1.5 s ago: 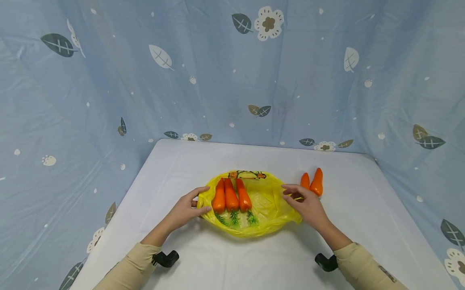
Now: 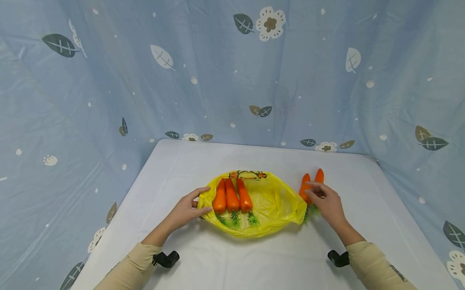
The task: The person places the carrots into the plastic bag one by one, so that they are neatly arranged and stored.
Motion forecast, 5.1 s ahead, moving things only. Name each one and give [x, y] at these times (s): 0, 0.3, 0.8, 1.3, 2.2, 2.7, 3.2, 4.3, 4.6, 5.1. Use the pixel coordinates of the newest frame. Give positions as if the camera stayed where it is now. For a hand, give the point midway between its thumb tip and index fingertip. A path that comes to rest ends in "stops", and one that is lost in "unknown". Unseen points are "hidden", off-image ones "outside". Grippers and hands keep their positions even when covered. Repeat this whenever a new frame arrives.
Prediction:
orange toy carrot with green leaves: [319, 179] [319, 179] [319, 179] [318, 185] [326, 189] [327, 192] stops
right hand: [307, 189] [310, 189] [318, 188] [317, 188] [324, 195] [325, 201] stops

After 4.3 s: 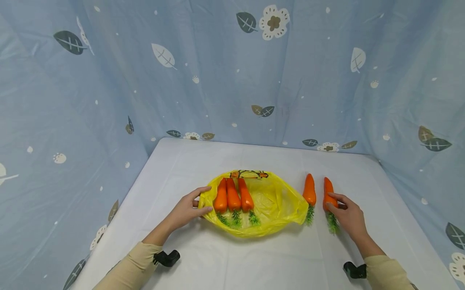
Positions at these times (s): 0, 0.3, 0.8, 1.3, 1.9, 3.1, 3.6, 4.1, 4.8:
orange toy carrot with green leaves: [329, 195] [328, 195] [327, 194] [324, 193] [320, 191] [308, 192] [302, 193] [294, 196] [278, 198]
right hand: [329, 201] [328, 200] [329, 199] [326, 197] [323, 197] [316, 200] [313, 202] [304, 204] [284, 204]

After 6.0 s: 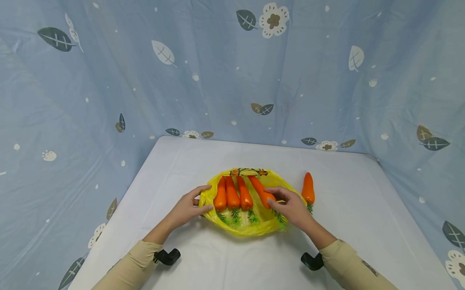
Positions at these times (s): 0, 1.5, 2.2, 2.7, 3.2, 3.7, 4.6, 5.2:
orange toy carrot with green leaves: [262, 193] [254, 192] stops
right hand: [264, 197] [252, 193] [251, 198] [251, 199] [253, 199] [258, 198] [274, 196] [286, 191]

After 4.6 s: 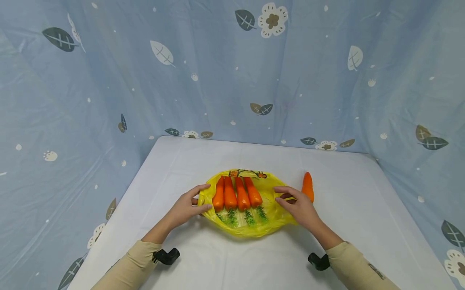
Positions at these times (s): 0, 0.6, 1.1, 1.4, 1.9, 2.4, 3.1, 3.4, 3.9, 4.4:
orange toy carrot with green leaves: [308, 188] [308, 188] [308, 188] [308, 188] [308, 188] [308, 188] [310, 189] [322, 193] [328, 196] [328, 197]
right hand: [273, 196] [285, 191] [294, 191] [299, 191] [308, 191] [309, 192] [309, 196] [322, 198] [329, 201] [328, 201]

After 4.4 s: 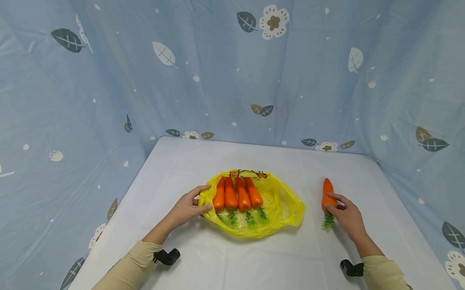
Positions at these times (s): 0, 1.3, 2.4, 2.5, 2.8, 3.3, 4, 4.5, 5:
orange toy carrot with green leaves: [328, 196] [326, 195] [319, 191] [318, 191] [315, 191] [307, 193] [299, 195] [293, 198] [284, 198]
right hand: [328, 202] [329, 200] [322, 197] [322, 197] [320, 198] [314, 203] [309, 206] [304, 208] [294, 207]

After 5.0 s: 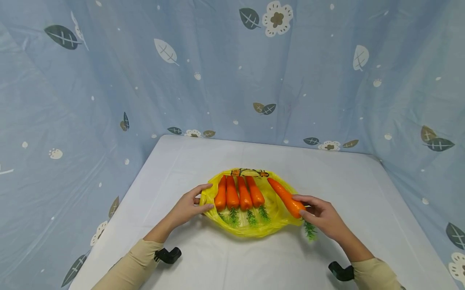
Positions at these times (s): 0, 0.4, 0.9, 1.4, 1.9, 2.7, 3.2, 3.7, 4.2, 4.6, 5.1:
orange toy carrot with green leaves: [286, 198] [281, 198] [275, 196] [270, 193] stops
right hand: [296, 207] [288, 205] [278, 202] [271, 198] [264, 194] [265, 192] [264, 196] [265, 197] [268, 200] [274, 202] [280, 204]

